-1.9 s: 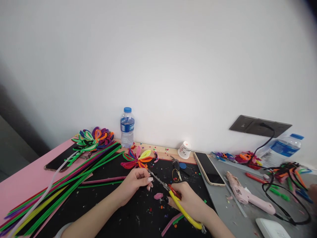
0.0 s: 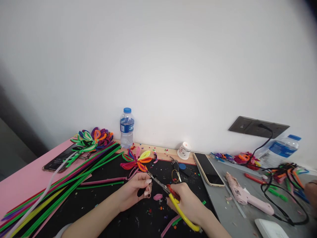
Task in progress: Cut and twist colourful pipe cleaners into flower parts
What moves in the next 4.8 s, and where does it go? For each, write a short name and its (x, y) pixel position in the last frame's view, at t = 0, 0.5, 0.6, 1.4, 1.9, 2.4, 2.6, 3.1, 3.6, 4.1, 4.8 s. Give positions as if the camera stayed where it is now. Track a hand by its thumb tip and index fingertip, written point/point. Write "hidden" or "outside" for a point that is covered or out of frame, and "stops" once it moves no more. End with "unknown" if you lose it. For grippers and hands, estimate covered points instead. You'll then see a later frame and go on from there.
black pipe cleaner petal: (142, 192) (141, 191) (141, 191) (141, 183) (141, 183) (143, 192) (142, 196) (142, 181) (143, 191) (141, 179) (142, 181)
right hand: (171, 200)/(178, 202) (166, 203)/(174, 200) (167, 201)/(175, 201) (168, 202)/(173, 198) (168, 199)/(176, 201) (170, 203)/(178, 202) (171, 208)/(178, 204) (167, 200)/(177, 204) (170, 203)/(178, 202) (168, 205)/(173, 198) (167, 198)/(175, 199)

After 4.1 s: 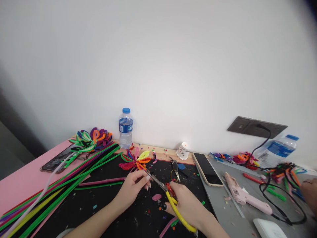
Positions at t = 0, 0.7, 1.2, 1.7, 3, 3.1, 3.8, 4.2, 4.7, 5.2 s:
scissors with yellow and orange handles: (167, 188) (167, 188) (171, 183) (173, 173) stops
black pipe cleaner petal: (140, 179) (140, 181) (141, 182) (147, 185) (161, 189) (162, 190) (161, 223) (161, 224) (161, 227) (158, 221)
left hand: (150, 175)/(150, 186) (151, 177)/(151, 188) (152, 178)/(153, 186) (152, 177)/(152, 179) (155, 182)/(154, 184) (156, 183)/(154, 185) (164, 219)/(160, 218) (161, 215)/(157, 212) (162, 221)/(163, 215) outside/(172, 231)
right hand: (167, 205)/(172, 199) (166, 199)/(174, 200) (173, 187)/(176, 195) (176, 181)/(177, 177) (174, 183)/(169, 175) (182, 178)/(174, 171) (180, 183)/(164, 190) (190, 171)/(178, 177) (186, 181)/(165, 193) (182, 196)/(162, 234)

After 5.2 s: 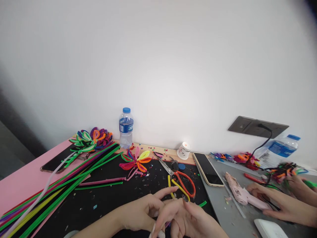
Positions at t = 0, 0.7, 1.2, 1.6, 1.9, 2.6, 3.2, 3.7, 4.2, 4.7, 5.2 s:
black pipe cleaner petal: (159, 222) (156, 213) (151, 195) (152, 198) (151, 220) (156, 204) (158, 198) (159, 198) (162, 192) (165, 189) (165, 195)
left hand: outside/(173, 232) (153, 195)/(148, 193) (148, 180)/(144, 181) (149, 184)/(145, 184) (153, 202)/(147, 199) (151, 188)/(148, 188) (152, 183)/(150, 184) (152, 184)/(150, 185) (156, 185)/(154, 186) (160, 192)/(158, 192) (162, 199)/(158, 204)
right hand: (184, 197)/(163, 235) (174, 184)/(170, 173) (176, 180)/(176, 188) (180, 179)/(178, 189) (165, 195)/(166, 197) (197, 164)/(196, 172) (196, 164)/(194, 166) (197, 163)/(193, 159) (173, 188)/(168, 183) (173, 183)/(175, 192) (169, 186)/(169, 196)

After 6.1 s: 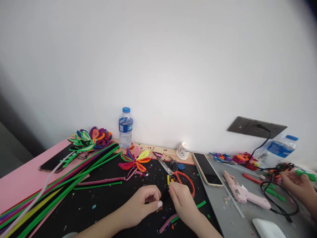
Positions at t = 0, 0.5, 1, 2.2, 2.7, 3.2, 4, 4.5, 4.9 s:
black pipe cleaner petal: (165, 196) (164, 201) (168, 198) (163, 200) (154, 176) (151, 170) (147, 182) (152, 181) (152, 181)
left hand: (162, 204)/(154, 207) (164, 207)/(155, 209) (165, 209)/(161, 210) (165, 204)/(156, 206) (153, 178)/(148, 188) (148, 173)/(147, 183) (151, 183)/(156, 175) (155, 211)/(167, 206) (157, 227)/(165, 231)
right hand: (168, 186)/(174, 196) (164, 191)/(169, 206) (159, 197)/(166, 212) (165, 190)/(167, 203) (172, 183)/(177, 196) (171, 184)/(175, 194) (173, 183)/(174, 193) (168, 189)/(162, 183) (158, 201)/(148, 193)

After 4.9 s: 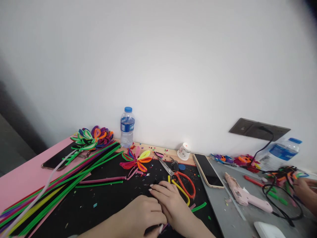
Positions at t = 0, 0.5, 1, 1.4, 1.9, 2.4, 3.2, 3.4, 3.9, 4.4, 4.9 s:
short green and black pipe cleaners: (100, 184) (100, 184) (100, 184) (100, 184) (100, 184) (100, 184) (119, 184) (123, 184) (143, 178) (157, 194) (158, 192)
left hand: (158, 227)/(166, 231) (146, 183)/(154, 173) (148, 182)/(154, 174) (147, 172)/(151, 175) unknown
right hand: (159, 201)/(149, 192) (171, 194)/(161, 194) (167, 200)/(153, 189) (164, 203)/(150, 198) (163, 202)/(150, 195) (165, 200)/(152, 186) (164, 199)/(153, 187) (164, 199)/(153, 187) (164, 198)/(155, 186) (165, 189)/(163, 195) (161, 190)/(165, 191)

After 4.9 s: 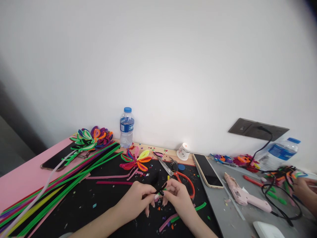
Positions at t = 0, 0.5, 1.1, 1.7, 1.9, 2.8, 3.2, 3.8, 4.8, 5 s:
short green and black pipe cleaners: (158, 192) (147, 208) (148, 221) (148, 222) (149, 222) (147, 222) (149, 222) (154, 220) (153, 221) (152, 222)
left hand: (157, 194)/(156, 205) (159, 194)/(156, 203) (161, 203)/(153, 206) (160, 205)/(151, 207) (161, 205)/(153, 208) (162, 201)/(158, 211) (162, 202)/(157, 212) (163, 208)/(156, 219) (162, 210)/(157, 222) (162, 210)/(157, 225)
right hand: (160, 191)/(165, 191) (163, 187)/(167, 188) (162, 191)/(167, 191) (161, 190)/(165, 190) (162, 189)/(166, 191) (160, 195)/(164, 196) (160, 195)/(164, 200) (163, 196)/(163, 203) (162, 199)/(164, 210) (161, 198)/(164, 211)

